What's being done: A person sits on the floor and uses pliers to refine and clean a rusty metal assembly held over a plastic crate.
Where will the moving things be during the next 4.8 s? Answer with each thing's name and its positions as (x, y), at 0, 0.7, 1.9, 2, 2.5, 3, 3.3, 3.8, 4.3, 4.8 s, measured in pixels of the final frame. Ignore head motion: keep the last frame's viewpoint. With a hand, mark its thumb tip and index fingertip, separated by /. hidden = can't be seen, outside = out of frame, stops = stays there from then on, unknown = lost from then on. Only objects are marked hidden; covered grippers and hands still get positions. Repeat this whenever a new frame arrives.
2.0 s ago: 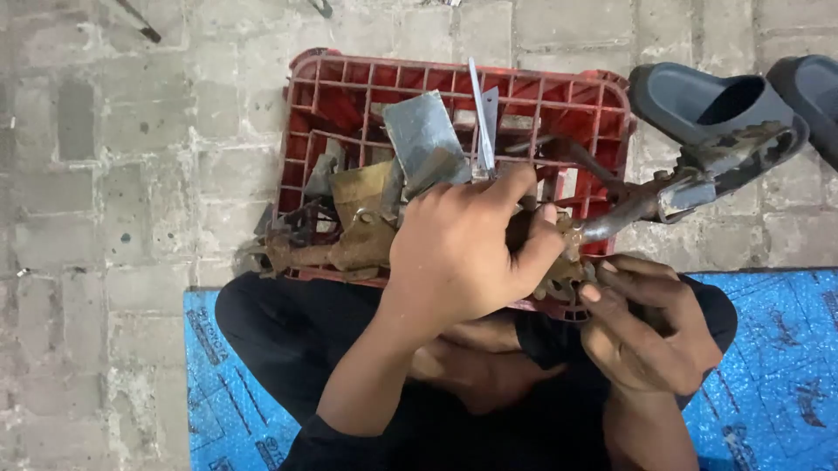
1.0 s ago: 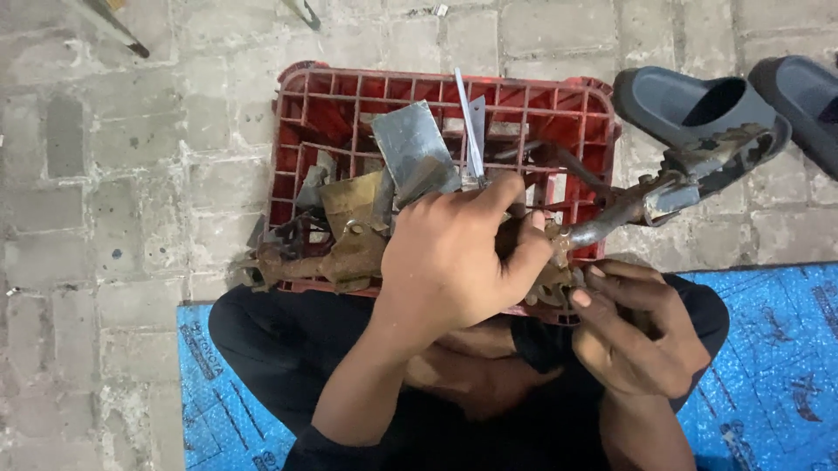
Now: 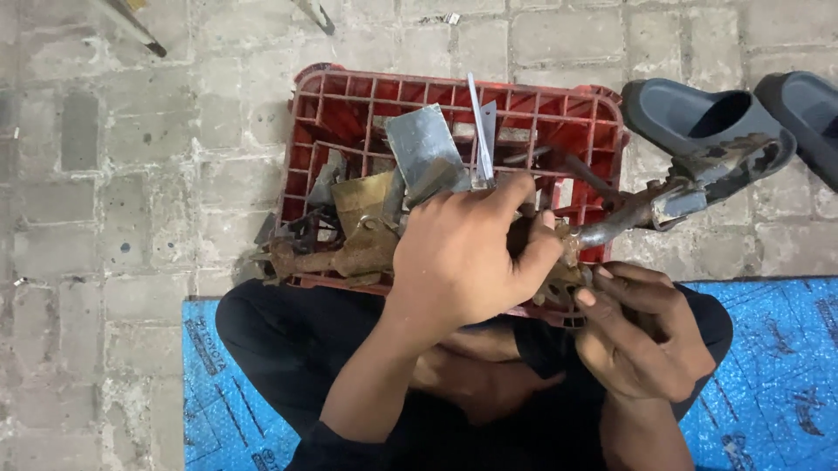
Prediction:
small folded piece of sandpaper: (585, 279) (579, 283) (581, 283) (585, 282) (583, 282) (582, 283) (583, 277) (593, 268) (587, 263) (567, 287)
right hand: (587, 292)/(590, 294) (570, 303)/(576, 302) (568, 305)/(577, 306) (585, 297)/(592, 297) (572, 304)/(583, 303) (578, 295)/(580, 303) (579, 284)/(588, 293) (600, 288)/(602, 277) (595, 251)/(598, 268) (551, 306)/(561, 301)

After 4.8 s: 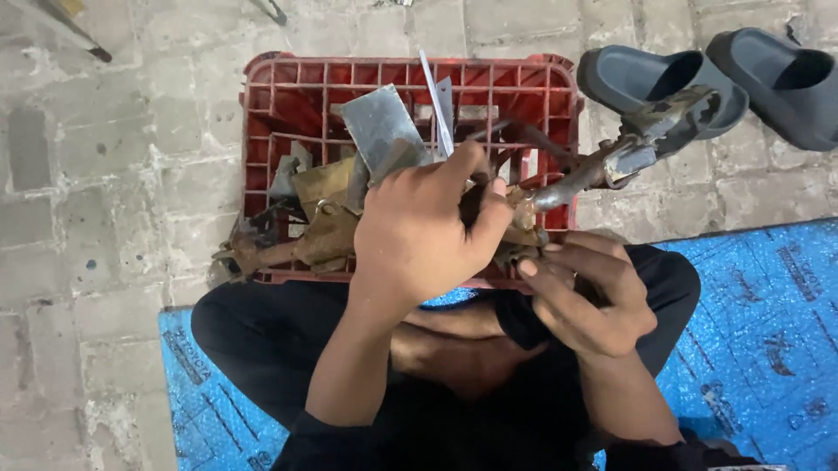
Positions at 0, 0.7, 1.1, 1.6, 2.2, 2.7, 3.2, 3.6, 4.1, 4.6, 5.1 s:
small folded piece of sandpaper: (536, 254) (558, 242) (567, 241) (563, 255) (555, 250) (546, 244) (542, 248) (555, 242) (540, 252) (547, 252) (553, 244)
left hand: (489, 182)/(472, 177) (491, 191)/(472, 181) (495, 192)/(476, 172) (494, 183)/(473, 175) (500, 192)/(481, 171) (495, 190)/(476, 163) (492, 187)/(474, 179) (496, 188)/(474, 180) (494, 185)/(472, 179) (499, 192)/(480, 153) (499, 193)/(481, 165)
right hand: (523, 275)/(530, 267) (571, 247)/(568, 249) (574, 242)/(570, 250) (551, 272)/(571, 272) (562, 247)/(560, 262) (555, 249)/(548, 258) (546, 258)/(546, 265) (554, 251)/(558, 255) (536, 264)/(541, 266) (536, 266)/(548, 265) (552, 250)/(556, 259)

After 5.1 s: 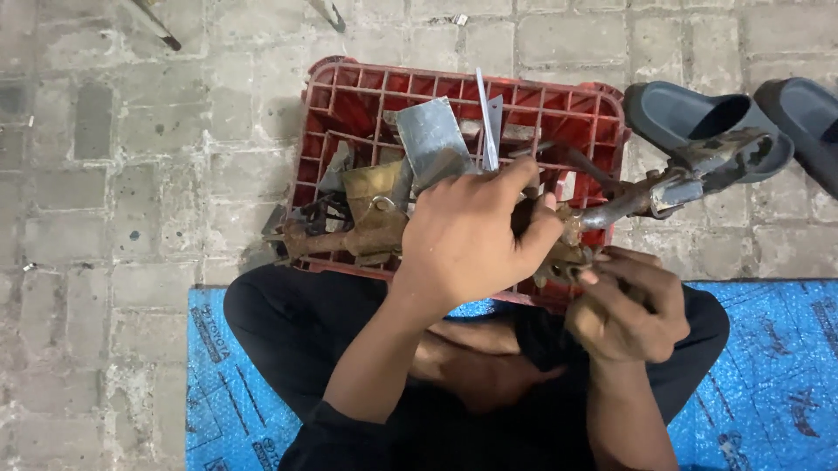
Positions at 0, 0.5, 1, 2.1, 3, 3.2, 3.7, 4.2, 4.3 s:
small folded piece of sandpaper: (584, 263) (586, 281) (462, 383) (503, 360) (619, 246) (609, 233) (578, 242) (583, 247) (582, 252)
left hand: (545, 204)/(528, 177) (545, 381)/(536, 353) (488, 360)/(470, 346) unknown
right hand: (581, 269)/(587, 278) (577, 318)/(592, 301) (506, 398)/(516, 397) (514, 365)/(522, 361) (629, 257)/(641, 256) (615, 244)/(630, 239) (594, 266)/(590, 260) (582, 266)/(592, 267) (586, 269)/(595, 267)

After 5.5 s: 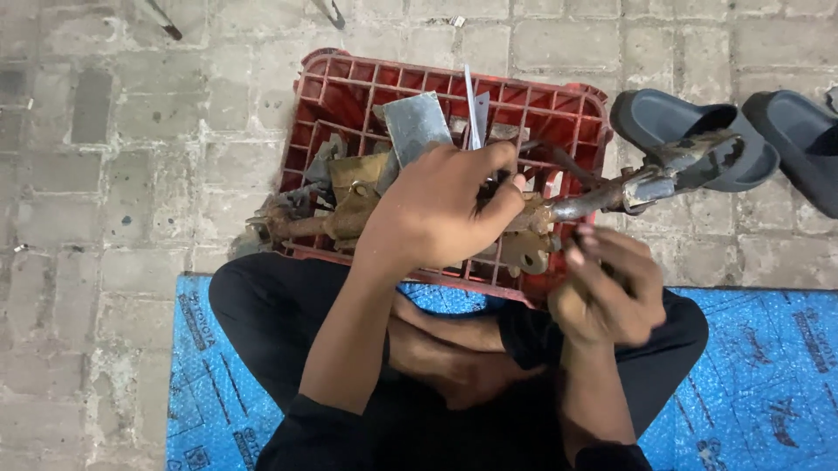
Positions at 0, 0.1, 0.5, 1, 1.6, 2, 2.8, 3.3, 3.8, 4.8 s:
small folded piece of sandpaper: (568, 241) (564, 263) (567, 264) (547, 257) (564, 232) (563, 232) (570, 251) (559, 246) (569, 261) (557, 256)
left hand: (512, 185)/(509, 171) (514, 185)/(510, 170) (514, 182)/(512, 177) (515, 183)/(511, 183) (514, 184)/(510, 182) (516, 186)/(511, 185) (513, 187)/(512, 177) (514, 188)/(511, 180) (516, 190)/(511, 183) (513, 191)/(509, 190)
right hand: (568, 250)/(571, 256) (557, 266)/(567, 275) (543, 281)/(563, 274) (529, 286)/(554, 277) (566, 248)/(568, 241) (565, 246)/(567, 247) (564, 252)/(568, 259) (573, 260)/(574, 259) (562, 256)/(571, 269) (566, 261)/(568, 265)

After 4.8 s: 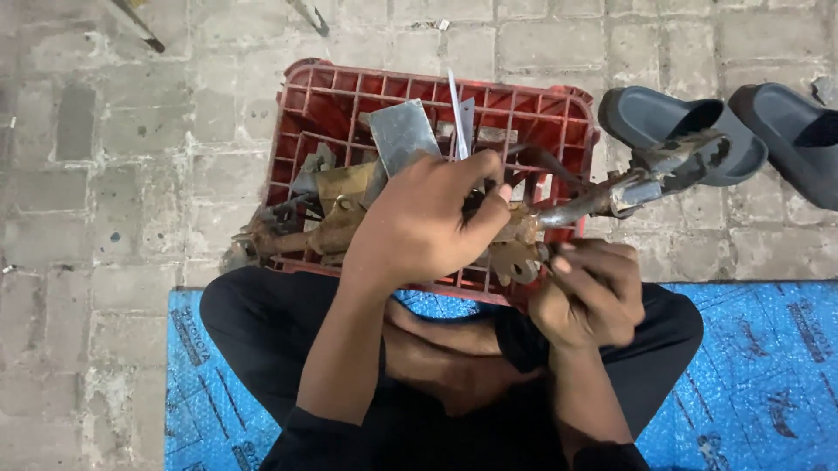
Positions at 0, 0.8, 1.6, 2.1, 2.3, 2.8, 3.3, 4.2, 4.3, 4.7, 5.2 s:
small folded piece of sandpaper: (547, 254) (548, 260) (545, 245) (560, 255) (542, 258) (546, 234) (543, 261) (522, 267) (534, 251) (533, 254) (541, 249)
left hand: (497, 192)/(493, 192) (494, 195)/(490, 195) (491, 193)/(487, 184) (487, 196)/(488, 184) (485, 196)/(485, 187) (489, 201)/(490, 202) (485, 200)/(480, 212) (490, 196)/(483, 202) stops
right hand: (557, 258)/(558, 263) (562, 264)/(563, 267) (546, 243)/(552, 248) (544, 266)/(557, 267) (538, 258)/(546, 256) (558, 242)/(559, 237) (552, 260)/(551, 263) (522, 287)/(532, 276) (534, 260)/(536, 251) (534, 266)/(533, 258) (547, 261)/(542, 257)

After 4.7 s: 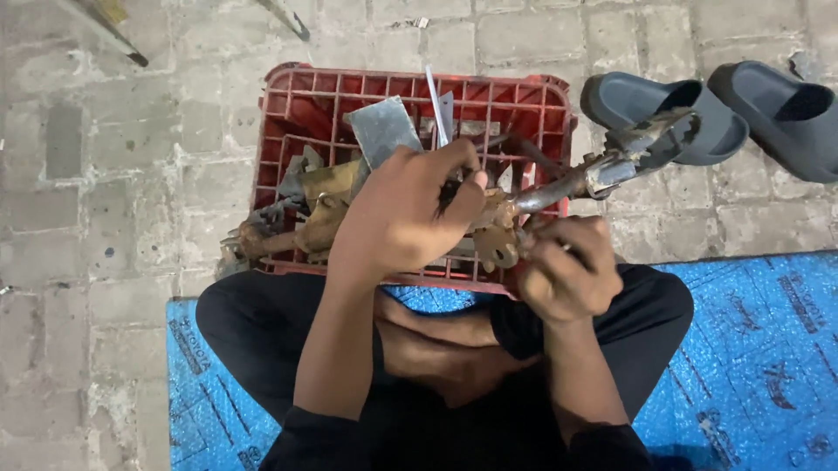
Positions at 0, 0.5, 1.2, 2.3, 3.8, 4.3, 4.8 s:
small folded piece of sandpaper: (526, 241) (534, 235) (526, 229) (538, 254) (521, 256) (528, 274) (509, 264)
right hand: (528, 252)/(526, 244) (540, 247)/(534, 242) (543, 243)/(538, 234) (548, 260)/(545, 254) (532, 265)/(537, 261) (538, 274)/(546, 272) (508, 263)/(527, 267)

